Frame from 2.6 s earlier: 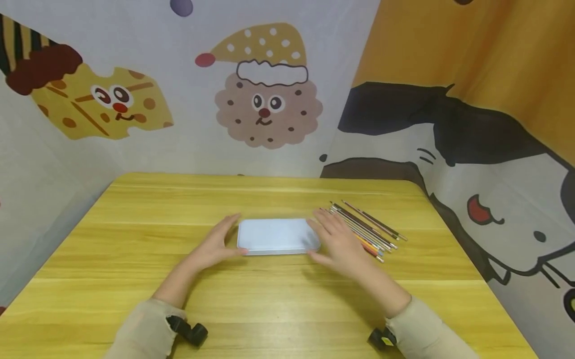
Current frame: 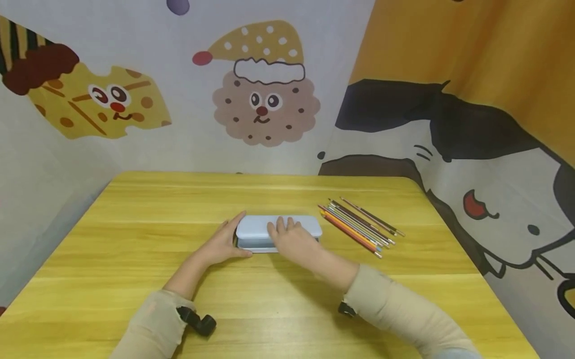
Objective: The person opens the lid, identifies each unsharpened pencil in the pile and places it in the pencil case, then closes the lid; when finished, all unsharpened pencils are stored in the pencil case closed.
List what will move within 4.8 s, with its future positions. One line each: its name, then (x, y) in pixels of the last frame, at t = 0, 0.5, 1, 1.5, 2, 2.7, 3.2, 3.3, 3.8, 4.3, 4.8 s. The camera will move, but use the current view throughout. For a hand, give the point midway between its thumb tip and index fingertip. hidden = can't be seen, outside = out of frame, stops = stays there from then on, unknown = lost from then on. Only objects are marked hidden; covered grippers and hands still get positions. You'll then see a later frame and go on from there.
light blue pencil case: (279, 233) (278, 233) (278, 233) (278, 233) (279, 228) (279, 222) stops
right hand: (275, 232) (278, 235) (280, 231) (280, 219) (281, 205) (282, 191) (281, 188) (282, 187) (299, 183) (326, 193) (348, 219)

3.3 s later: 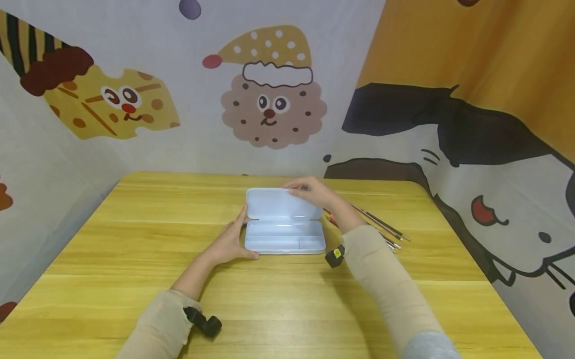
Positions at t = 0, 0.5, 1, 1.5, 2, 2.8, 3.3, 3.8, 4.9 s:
neon orange pencil: (354, 235) (354, 235) (354, 235) (354, 235) (354, 235) (355, 236) (354, 236) (354, 232) (343, 225)
right hand: (288, 189) (305, 185) (332, 196) (354, 222) (370, 242) (375, 249) (374, 251) (376, 248) (367, 233)

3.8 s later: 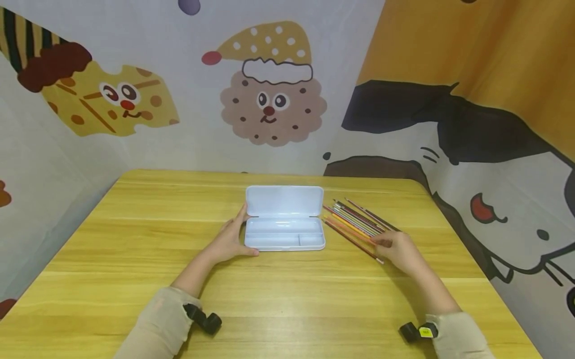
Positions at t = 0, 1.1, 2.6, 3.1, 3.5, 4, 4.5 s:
neon orange pencil: (353, 229) (342, 222) (286, 224) (281, 231) stops
right hand: (375, 246) (366, 231) (311, 225) (307, 230) (307, 229) (317, 225) (342, 228)

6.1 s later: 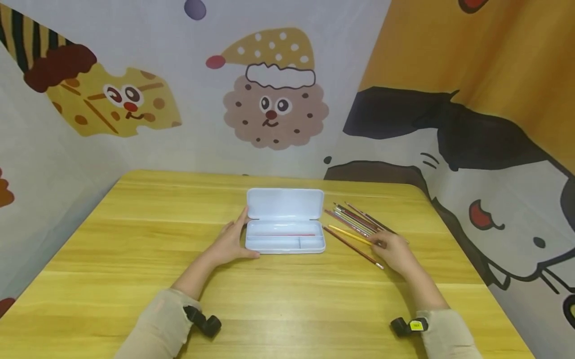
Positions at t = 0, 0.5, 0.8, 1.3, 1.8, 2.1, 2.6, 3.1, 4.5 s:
yellow pencil: (358, 238) (359, 238) (355, 235) (338, 229) (312, 226) (299, 228) (286, 227) (282, 230) (282, 232)
right hand: (371, 245) (371, 243) (369, 240) (353, 234) (330, 231) (314, 229) (301, 228) (294, 230) (324, 229)

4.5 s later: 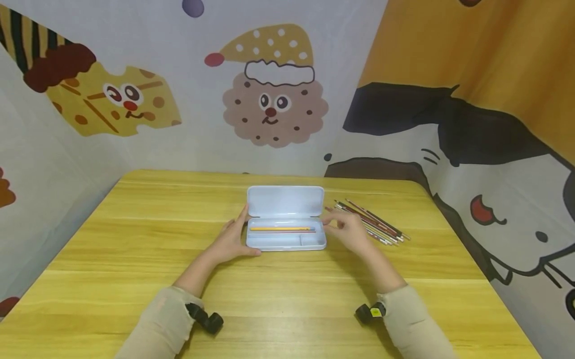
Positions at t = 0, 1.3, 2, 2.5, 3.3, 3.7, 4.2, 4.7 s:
pink patterned pencil: hidden (353, 225) (354, 225) (355, 225) (348, 214) (328, 220) (298, 223) (283, 224)
right hand: (325, 226) (376, 239) (377, 240) (381, 237) (377, 228) (357, 229) (329, 226) (312, 223)

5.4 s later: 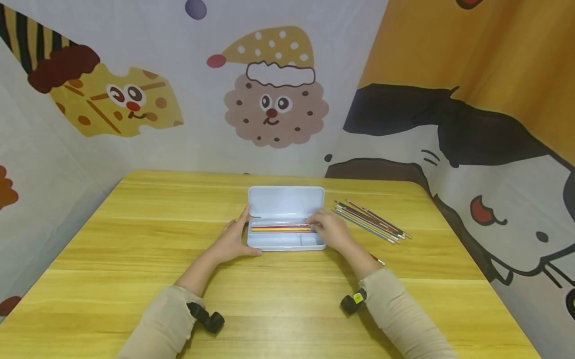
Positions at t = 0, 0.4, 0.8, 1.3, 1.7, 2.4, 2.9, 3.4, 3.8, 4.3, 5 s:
right hand: (310, 226) (311, 224) (326, 225) (357, 228) (374, 227) (384, 233) (383, 236) (382, 239) (382, 239) (382, 242) (382, 233)

